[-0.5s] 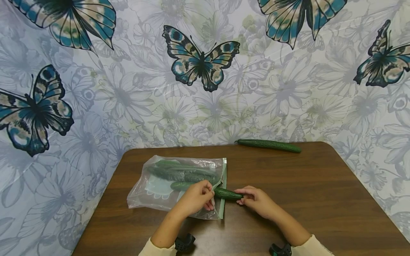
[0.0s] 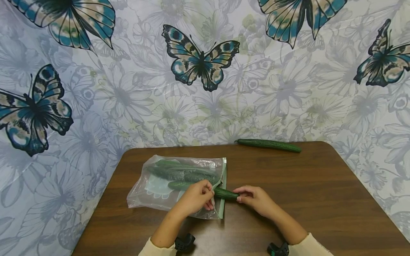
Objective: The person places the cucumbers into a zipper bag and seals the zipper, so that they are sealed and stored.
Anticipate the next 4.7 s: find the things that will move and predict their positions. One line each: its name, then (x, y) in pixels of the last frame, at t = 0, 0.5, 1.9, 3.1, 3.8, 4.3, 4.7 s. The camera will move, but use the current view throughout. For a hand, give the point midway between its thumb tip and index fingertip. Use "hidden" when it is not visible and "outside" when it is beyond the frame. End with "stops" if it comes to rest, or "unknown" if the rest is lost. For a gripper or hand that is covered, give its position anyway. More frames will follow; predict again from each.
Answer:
long green cucumber: (206, 190) (194, 187) (185, 188) stops
right hand: (230, 195) (222, 192) (215, 187) (257, 155) (277, 146) (288, 146) (289, 147)

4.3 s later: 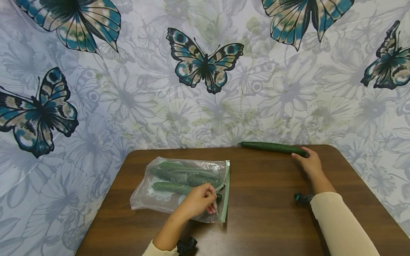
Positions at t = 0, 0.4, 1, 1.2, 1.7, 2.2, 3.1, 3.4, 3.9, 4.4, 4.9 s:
long green cucumber: (274, 148) (275, 148) (271, 154) (270, 156) (267, 162) (269, 172) (275, 193) (274, 198) (265, 203) (252, 207) (235, 206)
right hand: (292, 149) (294, 150) (286, 158) (282, 161) (277, 172) (279, 182) (291, 200) (292, 206) (283, 207) (269, 209) (253, 207)

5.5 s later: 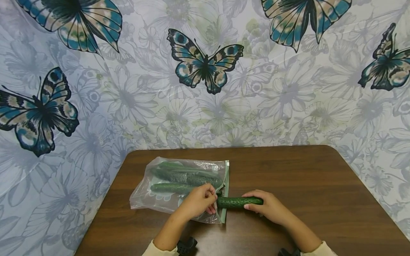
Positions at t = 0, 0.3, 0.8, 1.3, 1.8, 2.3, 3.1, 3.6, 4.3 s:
long green cucumber: (223, 203) (226, 204) (224, 205) (217, 203) (202, 200) (198, 199) (187, 198) (181, 198) (180, 197)
left hand: (212, 196) (212, 196) (213, 196) (213, 197) (213, 197) (213, 197) (213, 197) (213, 196) (209, 188)
right hand: (239, 202) (242, 200) (246, 201) (238, 200) (225, 200) (225, 202) (220, 203) (212, 204) (223, 190)

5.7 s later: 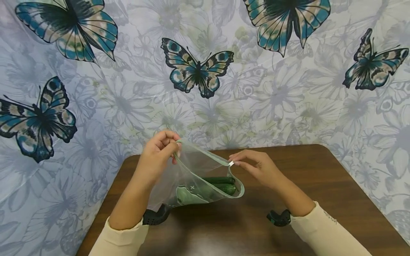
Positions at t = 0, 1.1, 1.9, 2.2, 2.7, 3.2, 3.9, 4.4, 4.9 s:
clear zipper bag with green print: (191, 178) (225, 171) (224, 175) (228, 178) (228, 178) (226, 177) (224, 167) (222, 166) (227, 161)
left hand: (174, 143) (185, 140) (189, 138) (211, 131) (224, 131) (220, 133) (208, 131) (200, 128) (181, 123)
right hand: (229, 164) (252, 128) (230, 125) (224, 128) (226, 129) (231, 130) (251, 128) (258, 126) (272, 123)

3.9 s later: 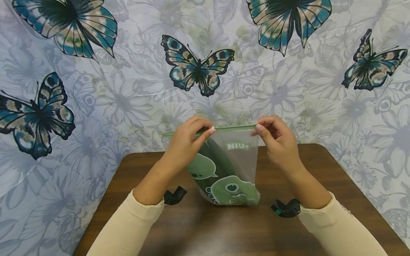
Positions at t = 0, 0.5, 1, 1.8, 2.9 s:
clear zipper bag with green print: (224, 166) (223, 164) (228, 159) (225, 159) (223, 148)
left hand: (209, 129) (201, 126) (181, 121) (176, 122) (182, 139)
right hand: (252, 127) (259, 125) (273, 122) (265, 119) (258, 132)

